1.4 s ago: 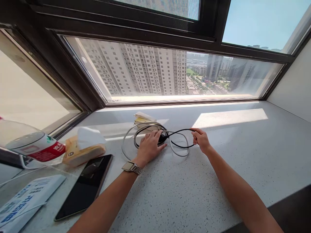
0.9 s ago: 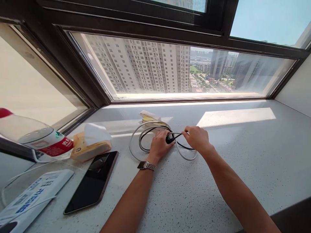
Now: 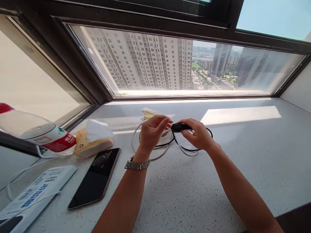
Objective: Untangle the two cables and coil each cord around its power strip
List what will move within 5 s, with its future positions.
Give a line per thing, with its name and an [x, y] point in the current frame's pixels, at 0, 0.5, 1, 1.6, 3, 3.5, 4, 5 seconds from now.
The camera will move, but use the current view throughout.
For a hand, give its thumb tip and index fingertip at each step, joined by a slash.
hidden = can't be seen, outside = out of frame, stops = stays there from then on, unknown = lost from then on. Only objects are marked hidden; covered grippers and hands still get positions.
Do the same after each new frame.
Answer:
yellow power strip with black cord: [150, 116] [150, 116] [150, 116] [151, 118] [154, 120] [153, 121] [151, 119] [166, 120]
white power strip with grey cord: [158, 123] [158, 123] [159, 123] [160, 125] [164, 124] [162, 125] [154, 124] [169, 112]
left hand: [171, 122]/[170, 123] [171, 126]/[168, 125] [175, 124]/[172, 123] [150, 121]/[151, 121] [116, 124]/[104, 138] [60, 110]/[71, 112] [188, 131]/[190, 124] [165, 144]/[157, 153]
right hand: [183, 131]/[176, 124] [192, 136]/[190, 132] [173, 152]/[180, 146] [182, 140]/[181, 138] [206, 117]/[204, 115] [199, 136]/[207, 141] [196, 110]/[190, 115] outside

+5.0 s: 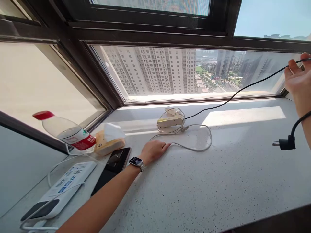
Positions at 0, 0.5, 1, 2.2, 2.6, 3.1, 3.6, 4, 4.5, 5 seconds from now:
yellow power strip with black cord: [170, 122] hidden hidden [206, 126] [205, 127] [205, 126] [205, 127] [205, 126] [200, 126] [195, 127]
white power strip with grey cord: [173, 115] [180, 110] [187, 106] stops

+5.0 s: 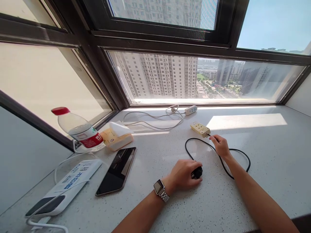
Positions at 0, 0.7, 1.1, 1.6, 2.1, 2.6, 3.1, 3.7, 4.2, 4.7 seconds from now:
yellow power strip with black cord: [200, 129] [191, 136] [188, 138] [184, 139] [195, 134] [213, 132] stops
left hand: [199, 179]/[202, 170] [196, 159]/[195, 162] [186, 145]/[188, 151] [185, 145]/[191, 150] [193, 202]/[196, 176] [182, 148]/[194, 151] [62, 89]/[107, 114] [209, 139]/[203, 147] [172, 120]/[168, 124] [181, 119]/[179, 129]
right hand: [210, 136]/[209, 141] [197, 150]/[193, 150] [191, 159]/[185, 150] [187, 164]/[187, 167] [217, 136]/[217, 145] [193, 163]/[191, 142] [206, 153]/[213, 159] [203, 147]/[207, 156] [190, 165]/[192, 170] [195, 155]/[201, 166]

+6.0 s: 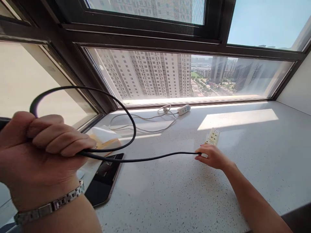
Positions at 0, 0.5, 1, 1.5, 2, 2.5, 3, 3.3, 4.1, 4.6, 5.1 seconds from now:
yellow power strip with black cord: [212, 140] [198, 149] [196, 148] [202, 162] [199, 155] [196, 149] [196, 149] [198, 151] [203, 149] [201, 149] [198, 149]
right hand: [195, 157]/[196, 158] [198, 161]/[193, 144] [198, 149]/[207, 148] [212, 139]/[196, 148] [208, 145]/[196, 146] [203, 147]/[190, 148] [196, 150]/[195, 149] [198, 149]/[197, 149] [208, 140]/[207, 142] [202, 145]/[202, 148] [202, 146]/[206, 150]

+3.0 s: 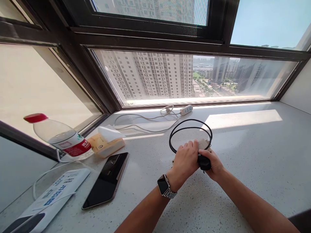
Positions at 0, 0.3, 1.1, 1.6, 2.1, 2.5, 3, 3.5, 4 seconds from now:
yellow power strip with black cord: [201, 149] [203, 151] [207, 149] [205, 149] [202, 149] [211, 145] [270, 134] [263, 135] [268, 136]
left hand: [195, 155]/[196, 145] [196, 160]/[201, 141] [207, 162]/[210, 143] [206, 153]/[203, 152] [210, 154]/[207, 158] [210, 156]/[208, 157] [182, 161]/[183, 165] stops
right hand: [200, 150]/[198, 149] [201, 149]/[200, 149] [211, 140]/[210, 142] [205, 145]/[205, 148] [205, 146]/[209, 150] [216, 139]/[217, 141] [265, 136]/[268, 128] [259, 139]/[256, 131] [248, 138]/[254, 133]

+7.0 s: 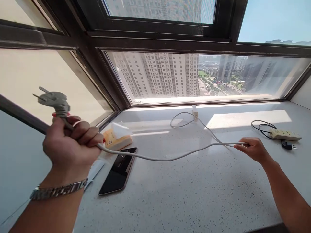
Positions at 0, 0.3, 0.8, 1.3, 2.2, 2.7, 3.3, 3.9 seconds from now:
white power strip with grey cord: [195, 113] [193, 114] [193, 114] [192, 114] [192, 114] [192, 114] [206, 123] [224, 144]
left hand: [42, 115]/[90, 135] [153, 130]/[160, 138] [184, 145]/[187, 151] [191, 151]/[194, 159] [183, 146]/[184, 156] [148, 134]/[144, 148] [135, 145]/[126, 166] [208, 168]/[202, 169]
right hand: [234, 146]/[240, 149] [211, 157]/[213, 143] [207, 145]/[206, 151] [193, 162]/[198, 171] [192, 164]/[201, 173] [192, 172]/[205, 172] [208, 144]/[218, 152] [213, 147]/[195, 149]

